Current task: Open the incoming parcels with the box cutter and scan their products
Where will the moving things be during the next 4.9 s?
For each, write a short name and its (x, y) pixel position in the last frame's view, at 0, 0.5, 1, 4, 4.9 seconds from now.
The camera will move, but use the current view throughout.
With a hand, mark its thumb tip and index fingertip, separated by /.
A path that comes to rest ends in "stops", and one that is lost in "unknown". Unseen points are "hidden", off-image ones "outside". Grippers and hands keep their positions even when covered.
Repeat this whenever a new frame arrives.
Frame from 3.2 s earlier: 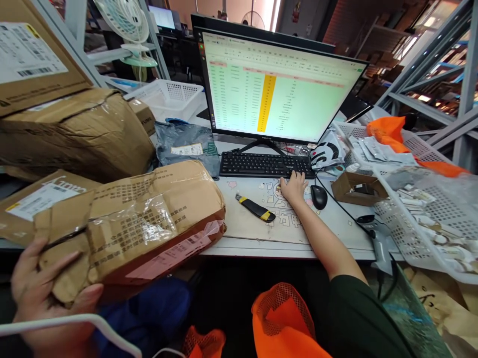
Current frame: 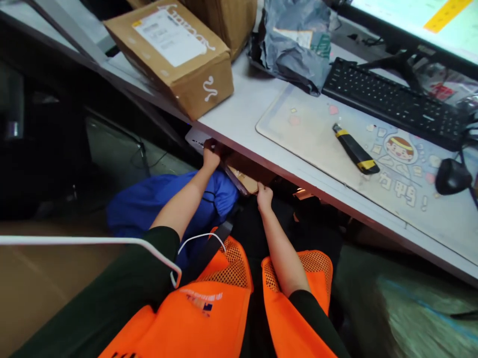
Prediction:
crumpled taped cardboard parcel: (243, 177) (237, 175) (239, 176) (251, 183) (251, 183)
small cardboard box with white label: (173, 55) (173, 55) (173, 55) (271, 123) (246, 129)
blue fabric bag: (164, 207) (174, 216) (173, 215) (180, 211) (180, 211)
left hand: (218, 145)/(216, 143) (198, 196)/(194, 201) (155, 198)/(138, 191) (293, 143)/(293, 46) (286, 103)/(298, 67)
right hand: (258, 180)/(255, 187) (248, 175)/(245, 183) (251, 179)/(248, 185) (460, 243)/(448, 237) (424, 122)/(432, 122)

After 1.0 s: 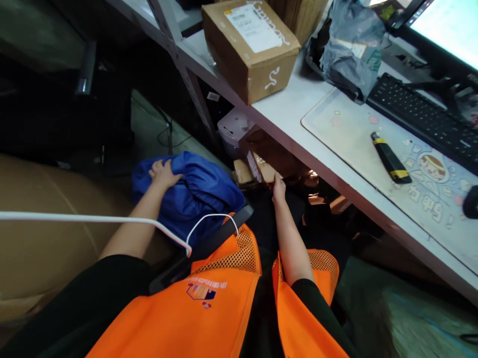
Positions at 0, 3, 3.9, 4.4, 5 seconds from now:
small cardboard box with white label: (251, 48) (310, 121) (280, 124) (292, 130) (290, 117)
black and yellow box cutter: (390, 158) (390, 158) (390, 158) (386, 150) (408, 181)
blue fabric bag: (187, 194) (197, 181) stops
left hand: (184, 171)/(171, 161) (354, 132)/(381, 47) (347, 99)/(363, 70) (368, 133)/(409, 96) (377, 144)/(398, 90)
right hand: (276, 171)/(271, 177) outside/(473, 252) (462, 144)/(469, 147) (390, 166)/(393, 155) (419, 205)/(421, 179)

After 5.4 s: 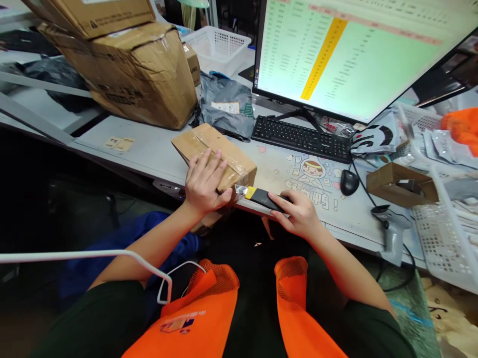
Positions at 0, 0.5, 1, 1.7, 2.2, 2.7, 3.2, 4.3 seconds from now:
small cardboard box with white label: (217, 161) (218, 166) (204, 159) (204, 159) (200, 153) (194, 147) (189, 141) (238, 155)
black and yellow box cutter: (263, 198) (324, 170) (298, 233) (304, 283) (305, 279) (304, 281) (296, 270) (256, 205)
right hand: (273, 210)/(267, 194) (306, 186)/(306, 172) (308, 249)/(306, 234) (303, 300)/(305, 282) (302, 288)/(305, 274) (301, 288)/(304, 275) (297, 282)/(296, 269) (264, 221)/(262, 205)

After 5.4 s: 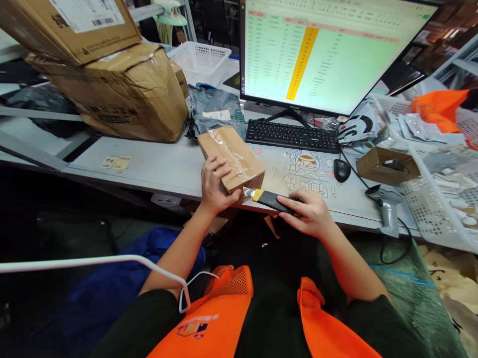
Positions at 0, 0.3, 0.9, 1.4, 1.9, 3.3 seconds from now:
small cardboard box with white label: (232, 161) (232, 160) (233, 166) (281, 189) (284, 189) (287, 185)
black and yellow box cutter: (269, 200) (269, 193) (308, 189) (296, 185) (290, 200) (356, 208)
left hand: (241, 190)/(229, 172) (242, 190)/(230, 173) (220, 175)/(221, 155) (259, 205)/(245, 178) (269, 210)/(261, 186) (290, 156)/(292, 154)
right hand: (280, 211)/(274, 198) (280, 205)/(275, 192) (315, 201)/(313, 188) (307, 200)/(304, 184) (297, 212)/(294, 196) (311, 188)/(311, 173)

